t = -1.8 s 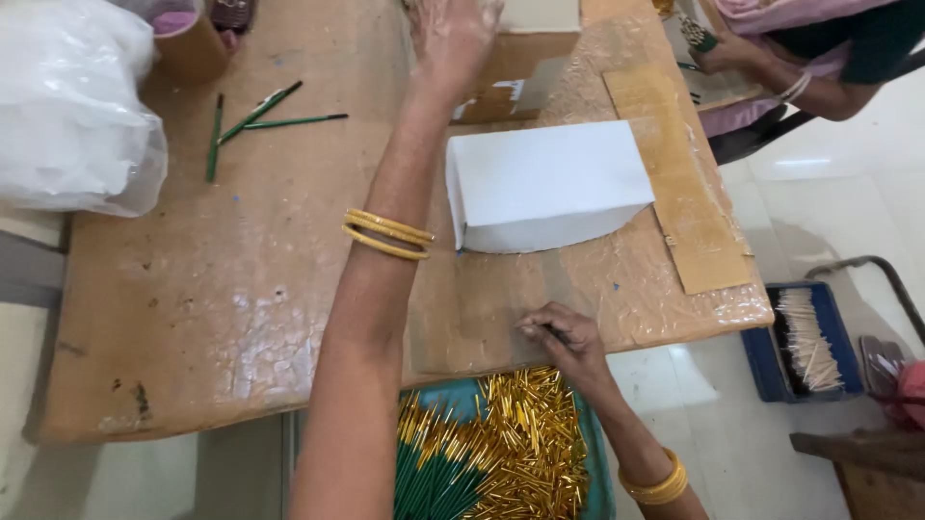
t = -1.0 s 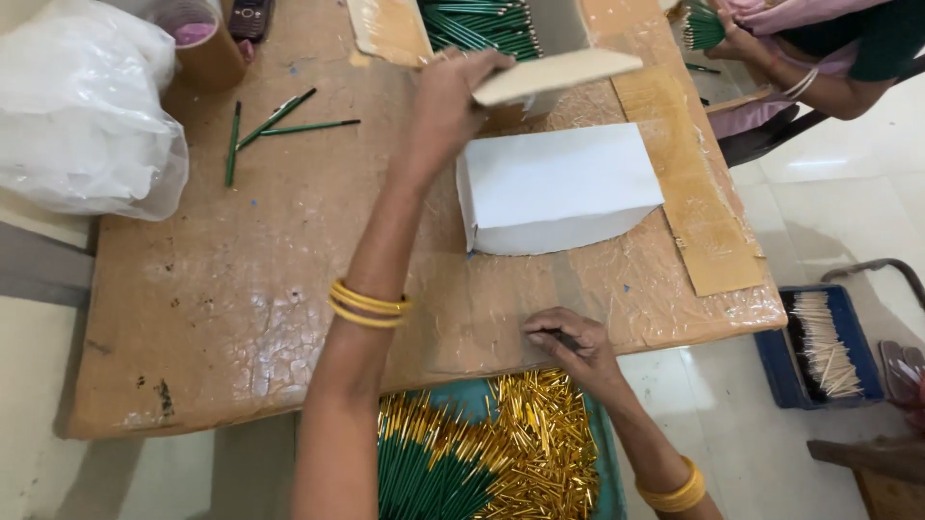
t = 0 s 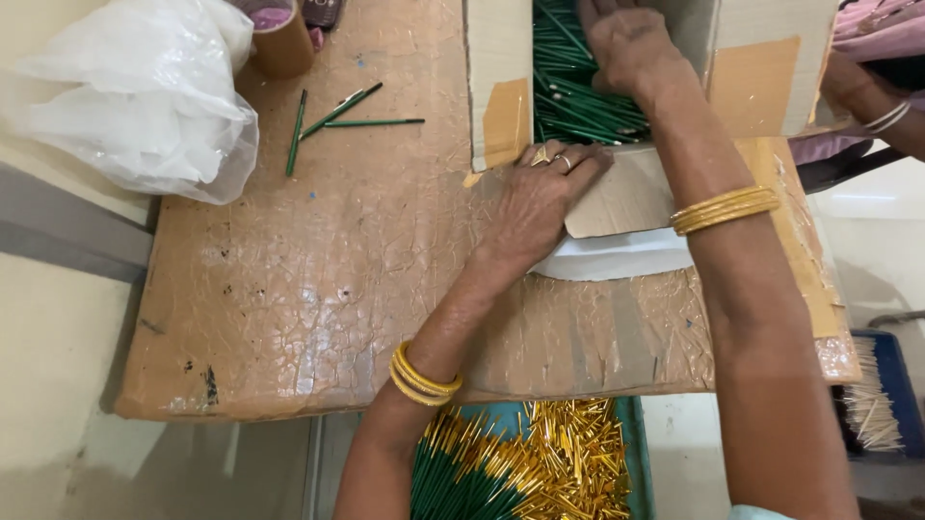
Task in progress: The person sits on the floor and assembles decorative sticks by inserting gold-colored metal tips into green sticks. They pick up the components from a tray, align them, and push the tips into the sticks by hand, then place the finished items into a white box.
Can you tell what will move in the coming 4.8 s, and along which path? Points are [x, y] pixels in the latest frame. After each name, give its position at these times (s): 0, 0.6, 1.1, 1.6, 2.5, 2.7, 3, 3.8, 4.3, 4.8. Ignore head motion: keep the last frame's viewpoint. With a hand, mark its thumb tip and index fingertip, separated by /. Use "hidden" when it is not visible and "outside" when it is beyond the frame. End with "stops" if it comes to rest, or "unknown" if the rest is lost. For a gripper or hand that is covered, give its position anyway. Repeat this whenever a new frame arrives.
brown cardboard box with flaps: [614, 101] [608, 94] [586, 83] [590, 253] stops
bundle of green sticks: [600, 51] [640, 52] [695, 55] [498, 297] [485, 482] outside outside [514, 514] [511, 503] [517, 497]
left hand: [567, 189]/[604, 156] [577, 169]/[596, 124] [618, 146]/[601, 39] [537, 337]/[499, 263] outside/[507, 482] outside outside outside/[515, 499] [520, 509]/[511, 492] [525, 506]/[519, 496]

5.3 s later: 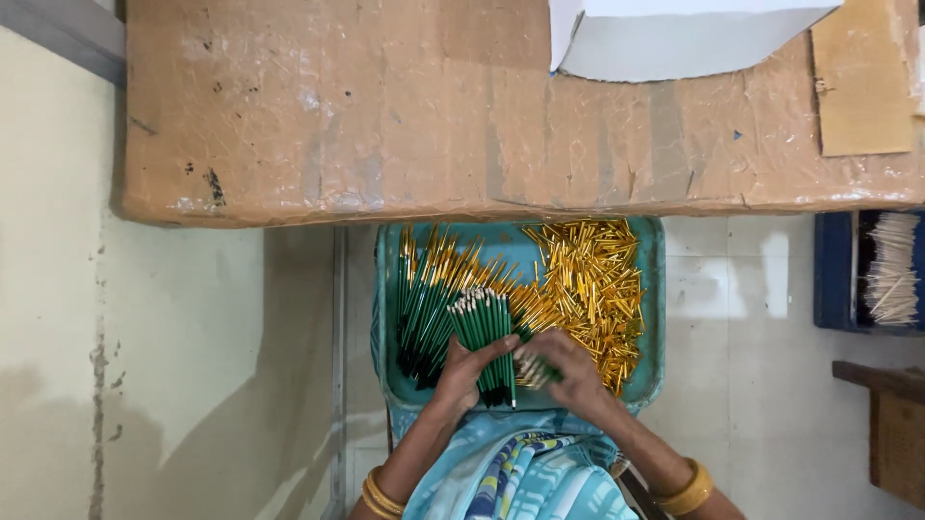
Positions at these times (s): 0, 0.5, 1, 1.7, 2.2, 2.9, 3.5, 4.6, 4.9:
bundle of green sticks: [499, 347] [498, 354] [523, 377] [511, 358] [514, 353] [500, 359] [505, 359] [517, 346] [505, 354]
left hand: [510, 342]/[506, 332] [510, 349]/[506, 334] [525, 391]/[525, 368] [511, 376]/[506, 352] [514, 368]/[509, 345] [501, 375]/[515, 332] [507, 371]/[521, 337] [514, 369]/[519, 337] [510, 364]/[520, 330]
right hand: [538, 353]/[538, 340] [539, 392]/[517, 371] [547, 374]/[533, 371] [519, 357]/[527, 331] [522, 360]/[525, 340] [544, 377]/[516, 354] [539, 372]/[522, 363] [528, 355]/[529, 337] [538, 375]/[526, 343]

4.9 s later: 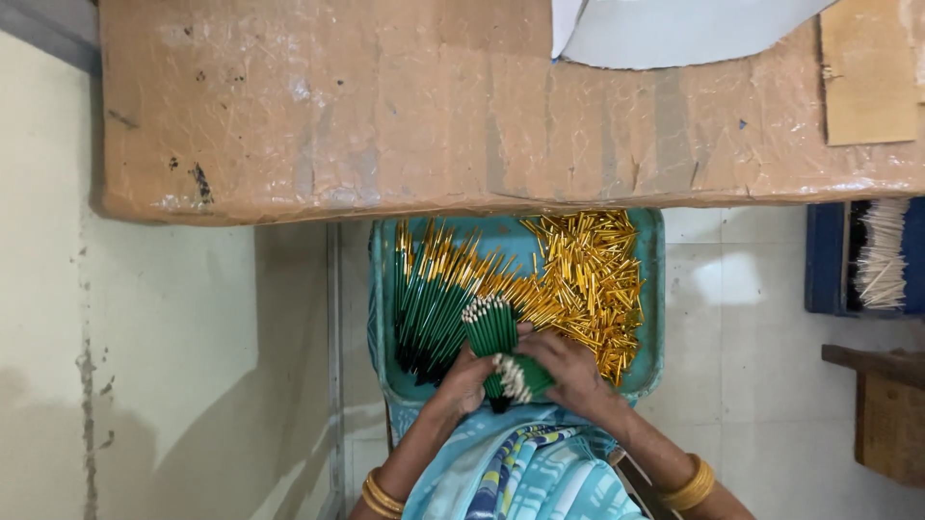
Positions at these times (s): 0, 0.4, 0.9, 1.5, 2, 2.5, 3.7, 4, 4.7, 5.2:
bundle of green sticks: [503, 351] [520, 343] [519, 340] [516, 342] [508, 349] [516, 334] [634, 182] [642, 169] [603, 178] [686, 416]
left hand: [508, 361]/[518, 326] [514, 363]/[521, 337] [513, 351]/[515, 333] [508, 348]/[510, 334] [509, 348]/[522, 315] [519, 326]/[529, 309] [693, 287]/[750, 135] [717, 273]/[784, 101] [689, 214]/[673, 74] [735, 436]/[776, 324]
right hand: [536, 372]/[524, 340] [531, 344]/[527, 330] [525, 354]/[524, 338] [520, 361]/[520, 347] [531, 364]/[535, 330] [514, 363]/[525, 331] [579, 223]/[585, 141] [574, 234]/[570, 160] [569, 255]/[609, 121] [623, 515]/[620, 502]

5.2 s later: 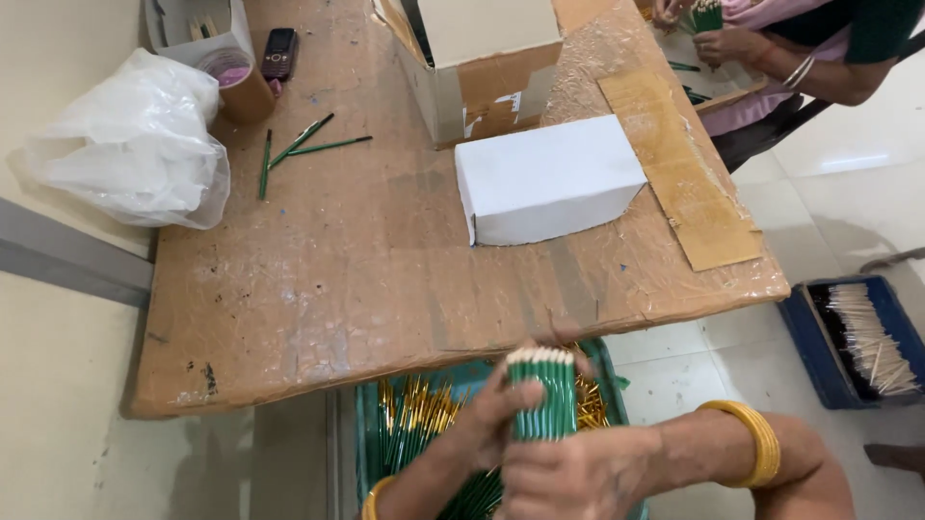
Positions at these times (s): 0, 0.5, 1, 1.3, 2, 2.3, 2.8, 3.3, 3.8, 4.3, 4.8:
bundle of green sticks: [542, 412] [585, 257] [603, 228] [627, 156] [552, 118] [547, 118] [548, 119] [557, 111] [674, 91] [698, 120] [692, 126]
white box cover: [546, 179] [548, 180] [549, 118] [486, 91] [346, 90] [351, 101] [363, 100] [471, 96] [516, 124] [521, 165] [514, 168]
left hand: [545, 402]/[577, 339] [499, 223]/[456, 125] [481, 191]/[432, 117] [386, 162]/[386, 106] [310, 139]/[322, 112] [313, 148]/[323, 125] [322, 144]/[332, 127] [369, 138]/[389, 121] [457, 132]/[426, 94] [485, 191]/[466, 116] [657, 271]/[682, 211]
right hand: [543, 514]/[522, 490] [558, 238]/[574, 238] [582, 210]/[595, 213] [616, 126]/[636, 129] [532, 105]/[548, 105] [523, 107]/[539, 106] [523, 109]/[538, 108] [540, 93]/[553, 93] [691, 45]/[700, 52] [684, 89]/[700, 94] [677, 99]/[693, 103]

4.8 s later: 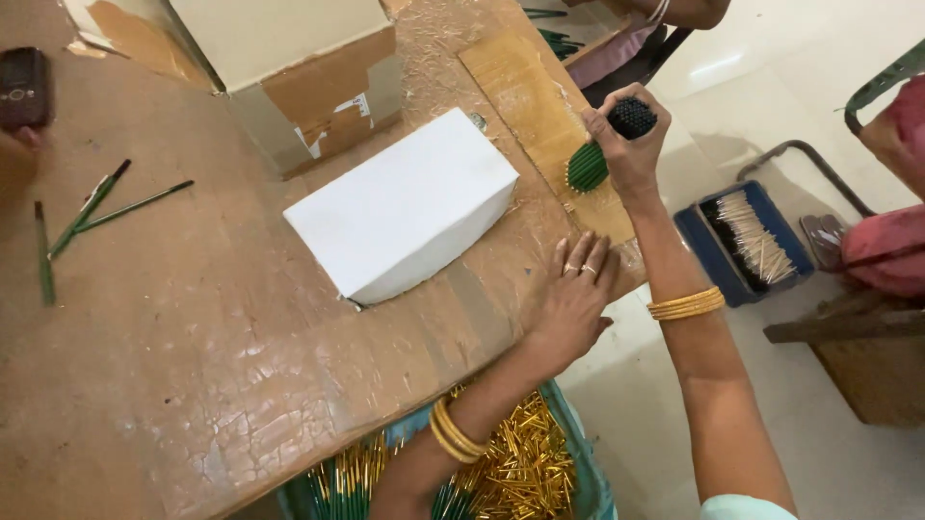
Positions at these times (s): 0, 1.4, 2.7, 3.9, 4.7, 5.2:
bundle of green sticks: [607, 144] [685, 226] outside outside outside outside
left hand: [604, 323]/[617, 251] [606, 311]/[612, 267] outside outside outside outside
right hand: [582, 112]/[602, 115] [668, 195]/[691, 191] outside [411, 436]/[417, 425] [436, 483]/[434, 489] [429, 490]/[432, 499]

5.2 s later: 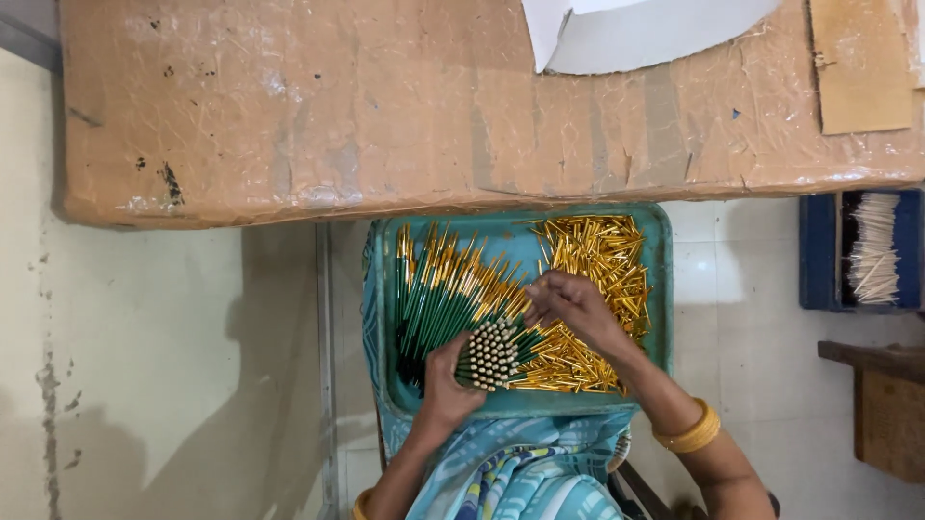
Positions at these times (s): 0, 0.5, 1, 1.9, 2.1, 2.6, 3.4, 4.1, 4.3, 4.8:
bundle of green sticks: [487, 357] [442, 340] [460, 329] [443, 331] [450, 327] [483, 348] [454, 325] [494, 351] [454, 350] [453, 330]
gold metal tip: hidden hidden hidden [518, 273] [522, 288] [523, 305] hidden hidden hidden hidden
gold metal tip: hidden hidden hidden hidden hidden hidden [549, 267] [532, 303] hidden hidden
left hand: [490, 375]/[484, 342] [473, 358]/[465, 351] [498, 346]/[492, 335] [480, 348]/[470, 331] [488, 344]/[484, 334] [492, 358]/[483, 339] [492, 343]/[486, 328] [489, 365]/[485, 335] [478, 367]/[466, 350] [491, 348]/[481, 333]
right hand: [537, 289]/[533, 298] [549, 238]/[547, 236] [557, 269]/[549, 276] [522, 262]/[520, 255] [534, 273]/[530, 271] [535, 291]/[533, 297] [556, 258]/[554, 255] [538, 286]/[537, 295] [538, 237]/[545, 226] [543, 265]/[541, 264]

